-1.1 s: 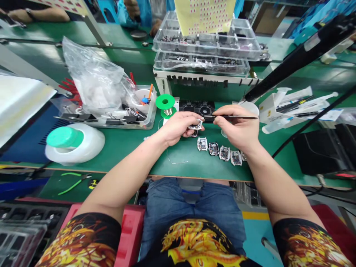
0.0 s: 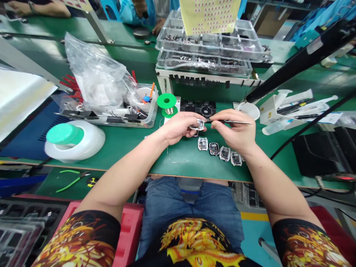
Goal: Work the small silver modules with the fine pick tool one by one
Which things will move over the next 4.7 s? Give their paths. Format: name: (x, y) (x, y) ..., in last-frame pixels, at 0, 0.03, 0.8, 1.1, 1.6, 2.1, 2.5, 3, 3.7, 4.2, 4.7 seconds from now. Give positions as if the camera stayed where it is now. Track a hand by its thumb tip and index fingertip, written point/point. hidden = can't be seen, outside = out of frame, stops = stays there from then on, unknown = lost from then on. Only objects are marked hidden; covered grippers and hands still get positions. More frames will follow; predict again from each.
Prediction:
left hand: (200, 125)/(206, 122) (200, 125)/(207, 122) (201, 124)/(208, 123) (205, 120)/(208, 122) (204, 119)/(208, 121) (202, 117)/(208, 120) (202, 120)/(208, 121) (202, 124)/(209, 124) (202, 123)/(209, 123) (202, 124)/(208, 125) (200, 126)/(207, 128)

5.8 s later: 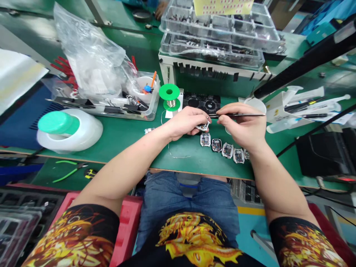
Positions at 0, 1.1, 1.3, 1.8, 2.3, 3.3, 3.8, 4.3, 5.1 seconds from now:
thin black pick tool: (238, 115) (226, 124) (227, 126) (227, 127) (232, 120) (235, 120) (240, 118) (246, 114) (245, 113)
right hand: (218, 115)/(218, 115) (215, 124)/(211, 125) (214, 126)/(210, 128) (214, 127)/(211, 127) (217, 120)/(215, 119) (218, 119)/(216, 120) (223, 115)/(221, 118) (227, 110)/(225, 113) (229, 109)/(225, 112)

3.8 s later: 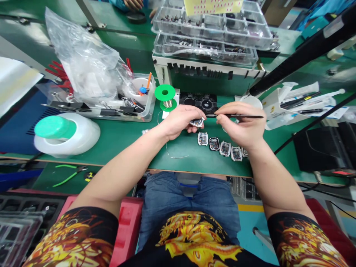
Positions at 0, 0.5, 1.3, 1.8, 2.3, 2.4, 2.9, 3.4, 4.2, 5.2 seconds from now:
thin black pick tool: (235, 116) (241, 112) (240, 111) (238, 112) (236, 113) (236, 113) (236, 113) (239, 112) (242, 110) (235, 115)
small silver module: (197, 122) (197, 123) (202, 122) (199, 121) (196, 132) (192, 135) hidden hidden (185, 140) (185, 140)
small silver module: (203, 139) (203, 139) (203, 139) (203, 139) (203, 139) (203, 139) (203, 139) (207, 139) (202, 111) (206, 120)
left hand: (202, 117)/(206, 120) (201, 118)/(205, 120) (206, 121)/(211, 118) (203, 120)/(208, 117) (199, 134)/(204, 134) (193, 139)/(200, 140) (204, 144)/(204, 133) (206, 145)/(208, 136) (206, 116)/(206, 106) (208, 126)/(210, 113)
right hand: (218, 114)/(217, 117) (222, 108)/(221, 111) (224, 108)/(221, 110) (223, 108)/(220, 111) (222, 110)/(219, 113) (221, 109)/(219, 113) (222, 109)/(219, 113) (223, 107)/(220, 110) (227, 105)/(223, 108) (216, 114)/(215, 114)

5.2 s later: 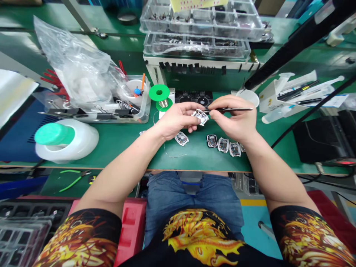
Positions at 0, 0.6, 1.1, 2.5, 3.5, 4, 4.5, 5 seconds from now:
left hand: (203, 123)/(205, 110) (203, 121)/(206, 112) (202, 113)/(202, 109) (201, 116)/(203, 114) (199, 110)/(203, 110) (202, 111)/(202, 112) (200, 117)/(202, 116) (200, 117)/(202, 116)

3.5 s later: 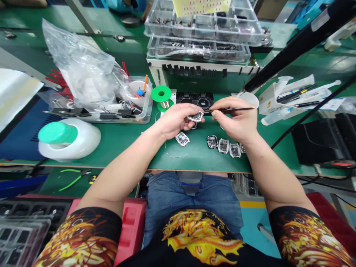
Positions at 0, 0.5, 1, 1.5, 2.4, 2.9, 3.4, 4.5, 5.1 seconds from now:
thin black pick tool: (230, 110) (229, 110) (224, 114) (226, 113) (227, 112) (227, 112) (226, 113) (226, 112) (220, 116)
left hand: (200, 111)/(203, 112) (203, 113)/(203, 113) (201, 118)/(203, 117) (200, 118)/(203, 117) (203, 113)/(202, 115) (204, 112)/(203, 115) (207, 114)/(203, 116) (201, 104)/(202, 104) (205, 110)/(201, 107)
right hand: (211, 111)/(211, 111) (211, 111)/(210, 113) (209, 115)/(208, 116) (209, 114)/(209, 115) (206, 113)/(209, 114) (206, 114)/(208, 114) (207, 114)/(207, 115) (215, 107)/(211, 121) (197, 120)/(205, 131)

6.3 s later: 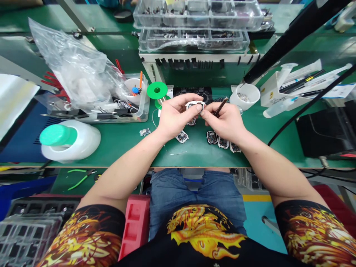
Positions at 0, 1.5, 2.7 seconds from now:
thin black pick tool: (220, 108) (246, 96) (236, 101)
small silver module: (195, 108) (199, 141) (199, 141)
small black-rimmed module: (212, 137) (212, 137) (194, 102)
left hand: (206, 105)/(201, 100) (214, 149)/(210, 131) (195, 106)/(191, 101)
right hand: (196, 111)/(205, 121) (222, 87)/(218, 102) (217, 92)/(214, 90)

